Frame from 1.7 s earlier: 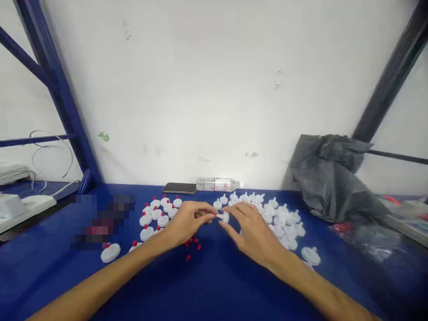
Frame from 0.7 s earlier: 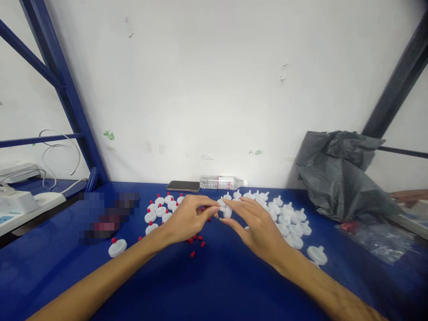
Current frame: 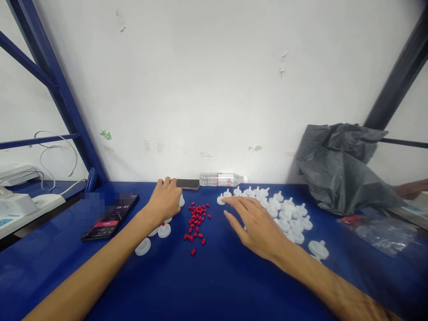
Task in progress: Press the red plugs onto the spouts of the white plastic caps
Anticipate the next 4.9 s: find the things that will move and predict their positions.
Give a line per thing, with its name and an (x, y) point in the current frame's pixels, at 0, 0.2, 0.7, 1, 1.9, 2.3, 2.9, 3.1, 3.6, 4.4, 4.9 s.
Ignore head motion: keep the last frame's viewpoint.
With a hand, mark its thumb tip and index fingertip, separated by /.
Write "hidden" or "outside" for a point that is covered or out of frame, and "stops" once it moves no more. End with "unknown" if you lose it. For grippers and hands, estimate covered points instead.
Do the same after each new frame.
white plastic spout cap: hidden hidden hidden (233, 216) (231, 212) (230, 215) (230, 212) (229, 214) (229, 220) (188, 199) (188, 199)
small red plug: hidden hidden hidden hidden hidden hidden (220, 208) (219, 212) (219, 219) hidden hidden
left hand: (177, 197)/(175, 198) (178, 197)/(176, 199) (183, 206)/(186, 205) (187, 206)/(189, 206) unknown
right hand: (229, 215)/(222, 202) (231, 212)/(224, 202) (232, 209)/(230, 196) (231, 212)/(226, 200) (230, 217)/(223, 206) (228, 219)/(222, 209) (226, 220)/(221, 205) (226, 224)/(218, 206) (225, 226)/(218, 210) (232, 214)/(223, 211) (234, 209)/(227, 207)

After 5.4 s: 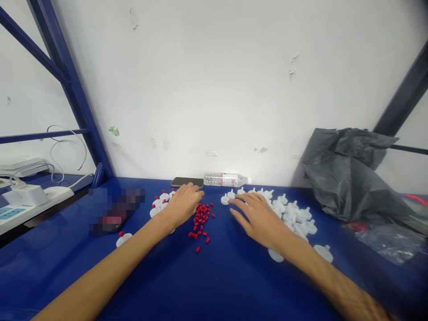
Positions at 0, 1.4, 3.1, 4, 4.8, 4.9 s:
small red plug: hidden (216, 204) (221, 200) (226, 197) stops
left hand: (195, 198)/(200, 201) (210, 204)/(218, 202) (198, 198)/(201, 201) (197, 200)/(199, 202) (211, 199)/(213, 199) (212, 197)/(213, 196)
right hand: (235, 210)/(229, 202) (231, 212)/(218, 211) (227, 205)/(223, 206) (234, 198)/(229, 193) (231, 196)/(230, 190) (229, 198)/(225, 194)

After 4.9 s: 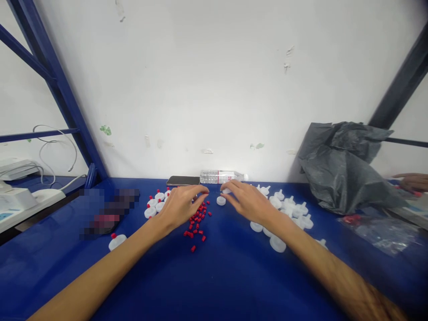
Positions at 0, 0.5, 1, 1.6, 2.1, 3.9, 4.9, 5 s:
white plastic spout cap: (227, 190) (218, 195) (216, 197) (219, 198) hidden (231, 198) stops
white plastic spout cap: hidden hidden hidden hidden hidden (229, 213) (222, 201) (222, 200)
left hand: (206, 195)/(208, 194) (209, 197)/(212, 196) (209, 196)/(210, 203) (210, 195)/(208, 206) (203, 198)/(207, 200) (205, 206)/(207, 211) (215, 203)/(218, 199) (214, 202)/(216, 195)
right hand: (224, 195)/(221, 192) (221, 204)/(213, 203) (224, 204)/(216, 209) (230, 204)/(216, 208) (231, 190)/(234, 196) (227, 219)/(229, 211) (222, 208)/(218, 197) (222, 207)/(218, 195)

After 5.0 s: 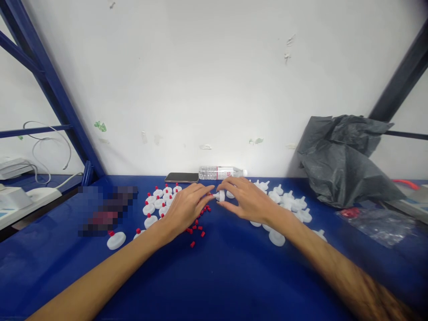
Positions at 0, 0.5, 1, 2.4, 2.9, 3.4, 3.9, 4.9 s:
white plastic spout cap: (221, 195) (217, 195) (216, 201) (226, 202) stops
white plastic spout cap: hidden hidden hidden hidden (251, 190) (228, 189) (223, 199) (219, 198)
left hand: (213, 197)/(215, 191) (208, 194)/(211, 200) (207, 196)/(207, 206) (198, 200)/(197, 205) (198, 200)/(198, 205) (205, 194)/(210, 191) (214, 198)/(213, 198) (213, 199)/(212, 213)
right hand: (221, 203)/(217, 191) (217, 203)/(210, 189) (218, 206)/(209, 194) (253, 180)/(257, 182) (251, 185)/(251, 187) (223, 193)/(222, 189) (214, 207)/(219, 198) (216, 205)/(216, 205)

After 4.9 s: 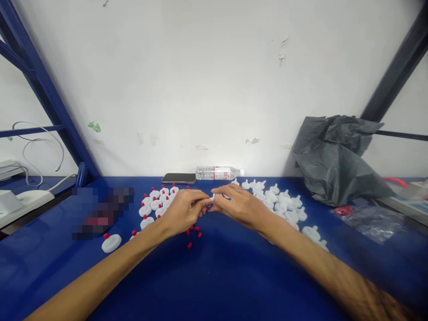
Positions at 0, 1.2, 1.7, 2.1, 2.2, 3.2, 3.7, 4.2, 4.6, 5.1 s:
white plastic spout cap: (215, 198) (235, 202) stops
white plastic spout cap: hidden hidden (234, 182) (225, 188) (222, 190) (213, 195) (226, 193) (236, 191) stops
left hand: (209, 199)/(209, 214) (191, 200)/(192, 207) (194, 202)/(194, 207) (199, 196)/(199, 199) (203, 193)/(206, 194) (205, 195)/(207, 203) (194, 203)/(207, 201) (197, 202)/(203, 207) (200, 200)/(199, 205) (204, 192)/(208, 189)
right hand: (212, 205)/(212, 206) (233, 187)/(240, 196) (232, 182)/(228, 181) (225, 193)/(219, 187) (223, 196)/(216, 191) (221, 200)/(215, 208) (237, 179)/(230, 177) (236, 184)/(237, 190) (241, 184)/(241, 187) (223, 196)/(214, 198)

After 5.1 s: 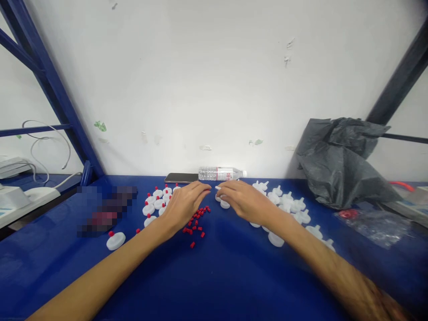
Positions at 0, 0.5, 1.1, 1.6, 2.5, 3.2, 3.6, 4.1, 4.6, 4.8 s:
white plastic spout cap: (219, 190) (220, 195) (219, 192) (216, 196) (206, 198) (206, 200) (206, 200) (206, 200) hidden hidden
white plastic spout cap: hidden hidden hidden hidden hidden (226, 216) (220, 221) (221, 207) (224, 202) (224, 201)
left hand: (208, 192)/(211, 190) (211, 196)/(216, 192) (209, 194)/(216, 190) (211, 196)/(211, 200) (197, 196)/(206, 196) (207, 203)/(208, 207) (206, 205)/(207, 209) (209, 202)/(211, 201) (213, 201)/(218, 200) (214, 201)/(219, 196)
right hand: (226, 197)/(217, 199) (224, 199)/(221, 201) (222, 198)/(221, 200) (228, 201)/(218, 207) (262, 185)/(267, 187) (227, 212)/(228, 215) (221, 228)/(221, 219) (222, 212)/(218, 205) (224, 207)/(220, 196) (224, 206)/(220, 195)

